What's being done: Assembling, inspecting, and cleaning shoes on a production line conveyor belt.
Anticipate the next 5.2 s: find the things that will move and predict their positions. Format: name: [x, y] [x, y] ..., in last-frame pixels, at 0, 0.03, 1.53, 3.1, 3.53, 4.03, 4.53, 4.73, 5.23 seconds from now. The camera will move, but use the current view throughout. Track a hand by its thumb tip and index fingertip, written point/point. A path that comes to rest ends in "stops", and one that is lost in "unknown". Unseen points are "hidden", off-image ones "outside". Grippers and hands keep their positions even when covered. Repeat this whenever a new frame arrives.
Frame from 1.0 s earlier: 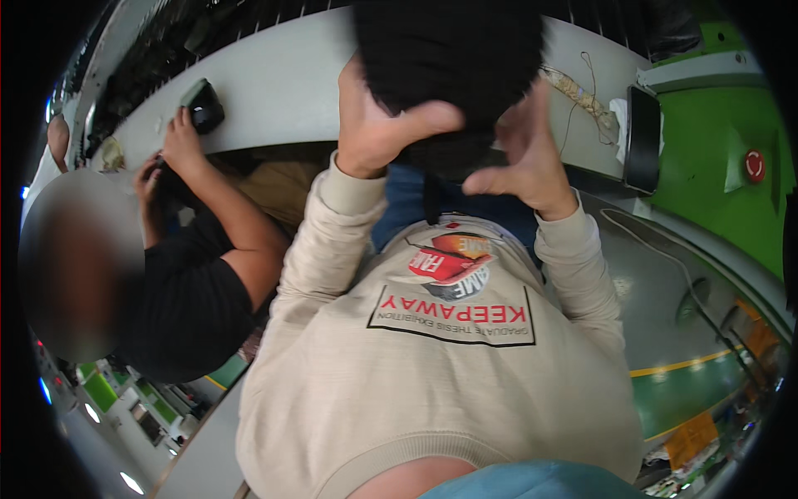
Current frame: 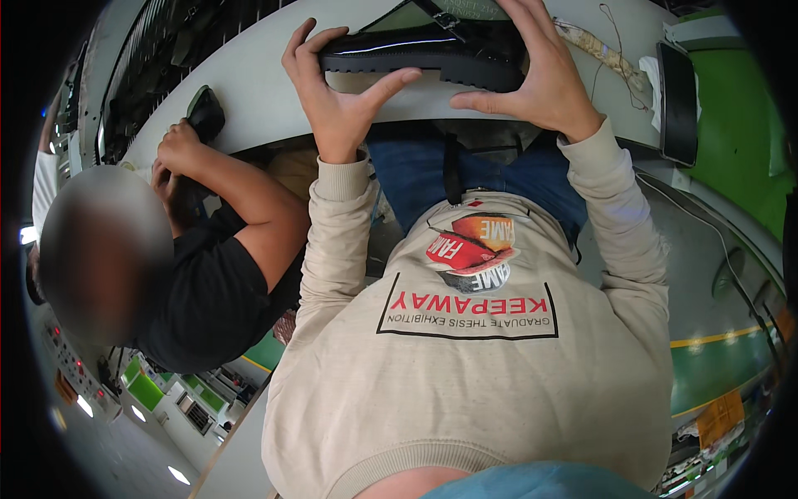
glossy black buckle shoe on a green last: [430, 50] [431, 49] [420, 54] [427, 74] [420, 73] [437, 77] [434, 76] [418, 77] [448, 69]
tape-wrapped hand tool with wire: [603, 55] [603, 55] [603, 55] [555, 68] [518, 68] [600, 100] [609, 26] [573, 25] [558, 34]
left hand: [414, 73]/[342, 32] [414, 73]/[342, 32] [375, 80]/[343, 39] [506, 130]/[516, 15] [513, 127]/[514, 15] [525, 142]/[521, 26] [527, 134]/[531, 19] [506, 136]/[517, 31] [389, 55]/[320, 9]
right hand: [459, 106]/outside [459, 106]/outside [460, 104]/outside [627, 8]/outside [631, 9]/outside outside/[601, 12] [573, 30]/outside [558, 44]/[572, 7] [476, 67]/[465, 21]

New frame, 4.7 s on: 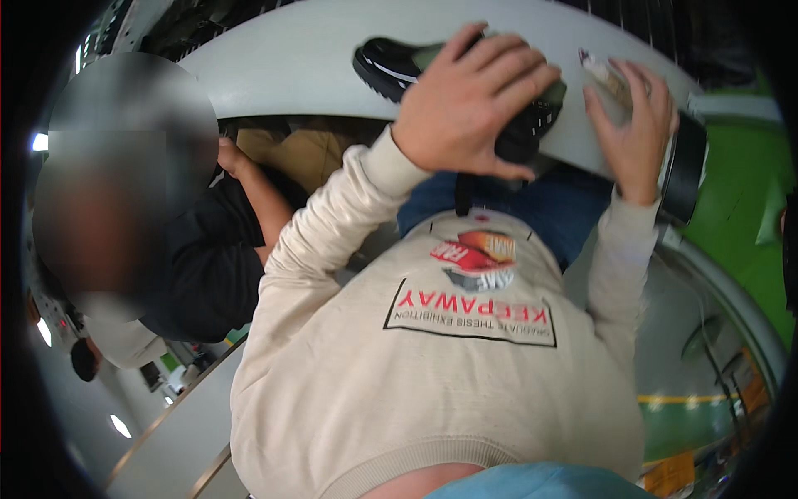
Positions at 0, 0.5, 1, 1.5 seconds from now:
glossy black buckle shoe on a green last: [459, 90] [486, 90] hidden hidden
left hand: [523, 163]/[558, 72] [443, 62]/[394, 2] [407, 41]/[394, 38] [400, 46]/[388, 42]
right hand: [589, 93]/[611, 62] [512, 95]/[512, 51] unknown

